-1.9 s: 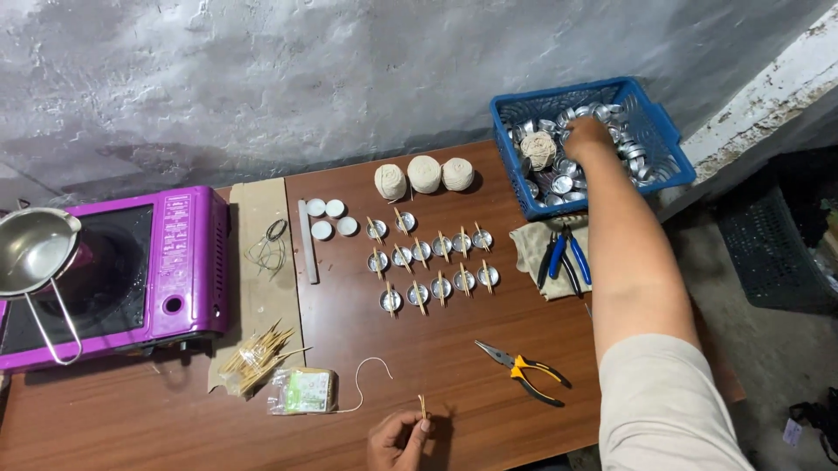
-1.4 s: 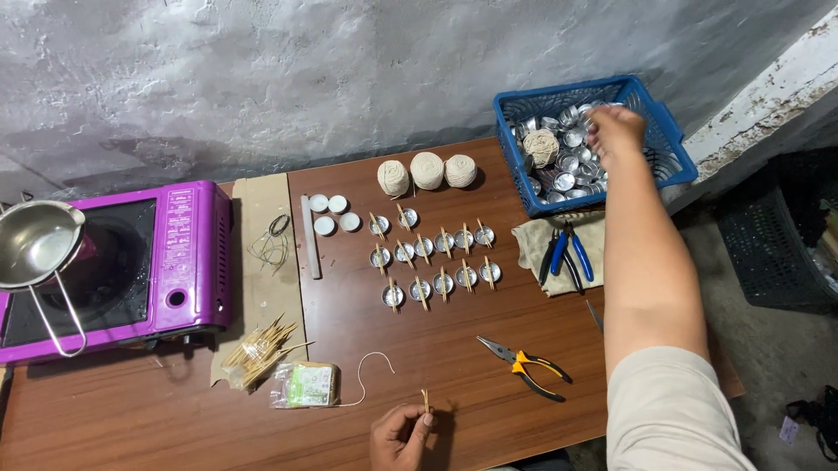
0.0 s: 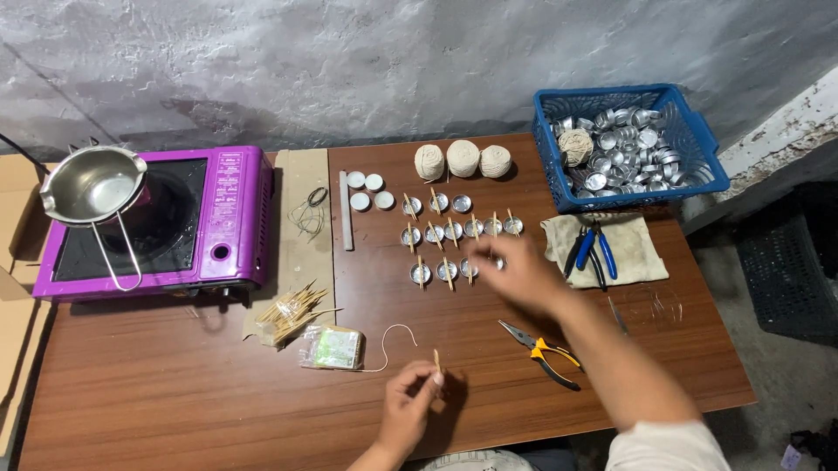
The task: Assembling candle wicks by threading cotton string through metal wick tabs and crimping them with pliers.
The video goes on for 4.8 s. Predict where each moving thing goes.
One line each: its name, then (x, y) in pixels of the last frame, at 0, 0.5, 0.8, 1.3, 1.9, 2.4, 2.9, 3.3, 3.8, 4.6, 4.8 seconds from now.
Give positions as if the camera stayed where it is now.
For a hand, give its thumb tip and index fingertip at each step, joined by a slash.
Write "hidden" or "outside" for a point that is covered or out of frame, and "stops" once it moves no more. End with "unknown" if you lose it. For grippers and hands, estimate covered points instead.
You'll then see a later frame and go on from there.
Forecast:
pair of toothpicks (wick holder): (437, 365) (448, 335) (454, 278) (461, 202) stops
length of white cotton string: (385, 335) (385, 335) (385, 335) (385, 335) (385, 335) (415, 339) (445, 344) (385, 365) (459, 332) (457, 363) (457, 367)
left hand: (438, 377)/(441, 374) (454, 347)/(457, 344) (451, 359)/(452, 357) (465, 375)/(462, 371) (465, 372)/(463, 370) (406, 337)/(409, 322) (431, 349)/(434, 344) (450, 361)/(449, 356) (404, 341)/(409, 337) (456, 370)/(457, 369) (463, 383)/(468, 361)
right hand: (473, 262)/(464, 252) (456, 353)/(454, 360) (481, 245)/(484, 260) (464, 210)/(483, 215) (499, 248)/(497, 263) (455, 370)/(455, 367) (455, 371)/(455, 356) (466, 362)/(454, 357) (524, 340)/(513, 334) (468, 369)/(466, 371) (466, 374)/(459, 373)

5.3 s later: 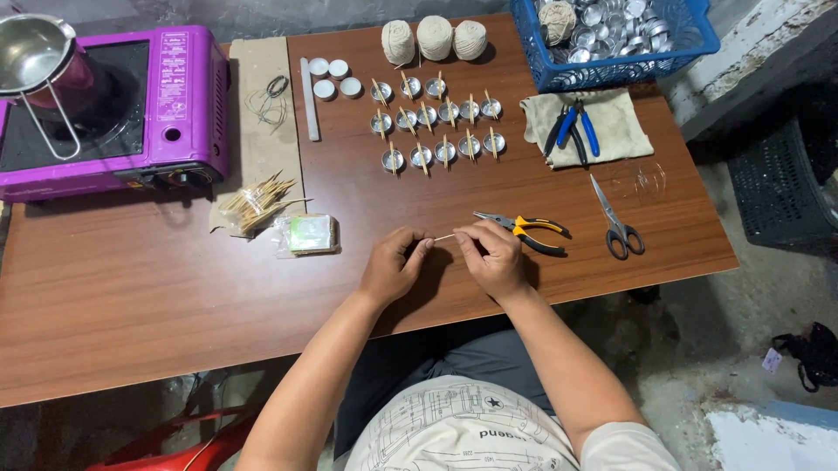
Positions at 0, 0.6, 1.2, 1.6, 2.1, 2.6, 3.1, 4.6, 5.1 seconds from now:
length of white cotton string: (435, 239) (428, 232) (430, 233) (424, 230) (421, 229) (421, 229) (414, 224) (373, 248) (377, 247)
black-handled scissors: (615, 222) (616, 223) (613, 230) (465, 287) (453, 279) (452, 281) (465, 274) (596, 233) (594, 232)
left hand: (430, 241)/(434, 240) (423, 234)/(424, 234) (425, 234)/(424, 234) (421, 231)/(422, 232) (421, 230)/(422, 233) (420, 230)/(420, 232) (411, 226)/(414, 230) (431, 239)/(429, 235) (438, 246)/(438, 242)
right hand: (458, 230)/(452, 232) (621, 248)/(621, 231) (610, 261)/(616, 229) (469, 306)/(451, 284) (455, 288)/(436, 281) (450, 292)/(439, 281) (464, 295)/(453, 276) (604, 261)/(603, 236) (453, 246)/(446, 231)

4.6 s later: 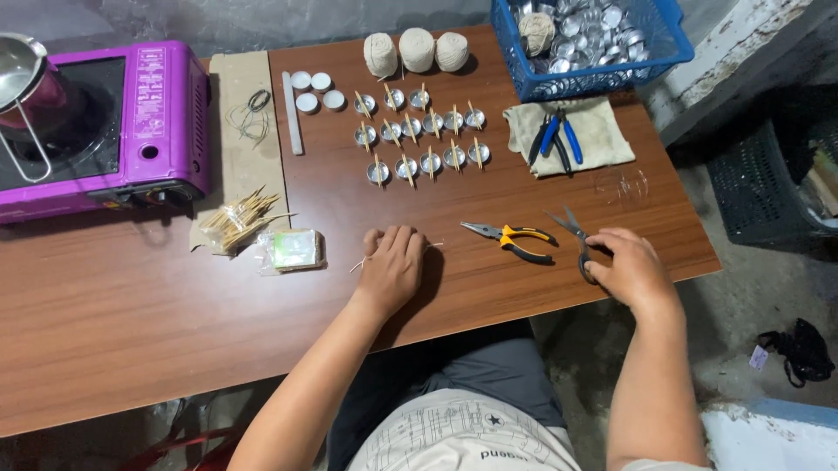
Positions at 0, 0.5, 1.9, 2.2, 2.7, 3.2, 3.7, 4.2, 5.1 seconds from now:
left hand: (420, 251)/(417, 247) (426, 259)/(427, 255) (391, 234)/(383, 227) (252, 210)/(249, 201) (250, 209)/(252, 209) (260, 206)/(265, 202) (255, 207)/(255, 202) (259, 161)/(252, 158) (437, 265)/(438, 258)
right hand: (592, 267)/(590, 242) (442, 258)/(434, 243) (445, 250)/(443, 250) (442, 251)/(440, 252) (441, 253)/(440, 253) (441, 252)/(439, 254) (441, 253)/(439, 253) (442, 252)/(440, 252) (456, 244)/(456, 246)

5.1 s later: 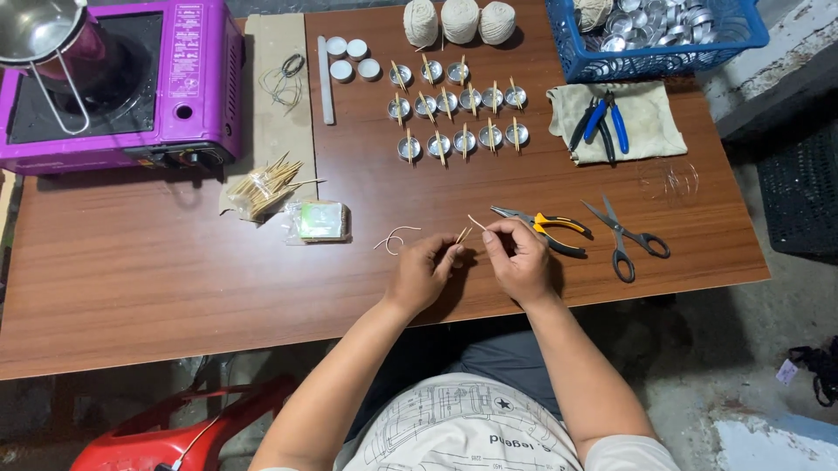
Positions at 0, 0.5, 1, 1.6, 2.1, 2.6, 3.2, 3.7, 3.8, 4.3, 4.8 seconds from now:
short cotton wick piece: (478, 224) (463, 241) (461, 240) (464, 238) (468, 243) (473, 247) (461, 242) (466, 249) stops
left hand: (464, 248)/(466, 241) (469, 255)/(466, 244) (463, 250)/(466, 244) (460, 251)/(461, 243) (456, 254)/(462, 245) (464, 249)/(468, 250) (446, 245)/(449, 252) (456, 251)/(458, 258) (458, 252)/(460, 259) stops
right hand: (487, 228)/(487, 230) (473, 243)/(474, 246) (472, 246)/(472, 247) (471, 248)/(471, 248) (471, 237)/(466, 241) (476, 236)/(472, 244) (473, 244)/(463, 232) (466, 246)/(455, 243) (465, 246)/(456, 246) (471, 246)/(464, 250) (472, 250)/(463, 245)

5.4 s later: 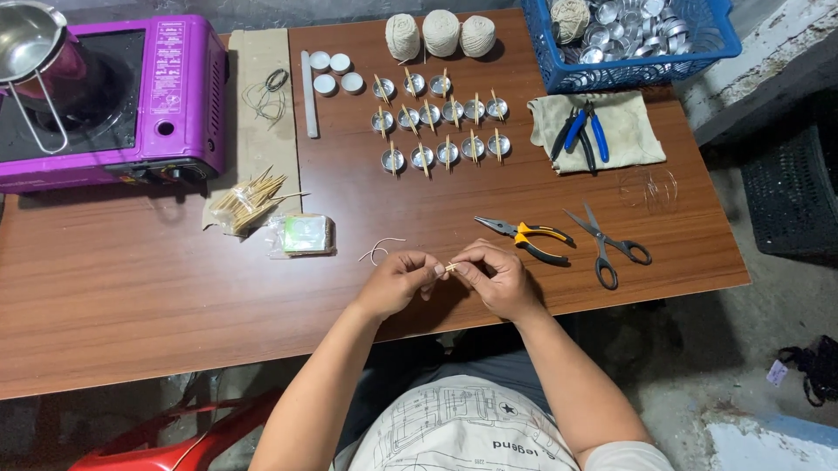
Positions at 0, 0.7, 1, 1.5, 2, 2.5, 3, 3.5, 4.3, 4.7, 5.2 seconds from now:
coil of thin wire: (652, 191) (652, 191) (652, 191) (652, 191) (653, 192) (654, 192) (642, 199) (568, 243) (453, 311) stops
right hand: (455, 261)/(450, 262) (454, 264)/(451, 265) (454, 262)/(451, 266) (455, 262)/(450, 264) (677, 116)/(676, 117) (694, 140)/(682, 140) (676, 172)/(640, 176) (534, 253)/(508, 224) (451, 286)/(437, 254) (452, 287)/(428, 256) (449, 286)/(436, 258)

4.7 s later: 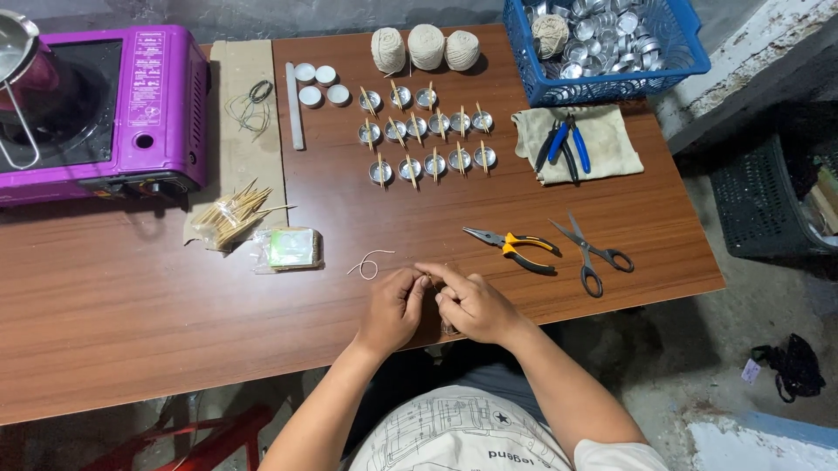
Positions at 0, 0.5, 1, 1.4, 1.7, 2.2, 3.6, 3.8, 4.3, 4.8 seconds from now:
black-handled scissors: (588, 250) (588, 250) (588, 250) (588, 250) (588, 250) (588, 250) (588, 249) (593, 244) (615, 242) (481, 319)
coil of thin wire: (444, 327) (445, 324) (443, 320) (446, 318) (448, 316) (449, 313) (467, 309) (468, 308) (468, 308) (456, 305)
right hand: (442, 298)/(417, 267) (439, 296)/(426, 269) (442, 287)/(428, 269) (438, 284)/(423, 269) (436, 279)/(419, 270) (433, 281)/(424, 281) (594, 277)/(600, 247) (599, 278)/(604, 243) (609, 273)/(620, 235) (507, 332)/(467, 320)

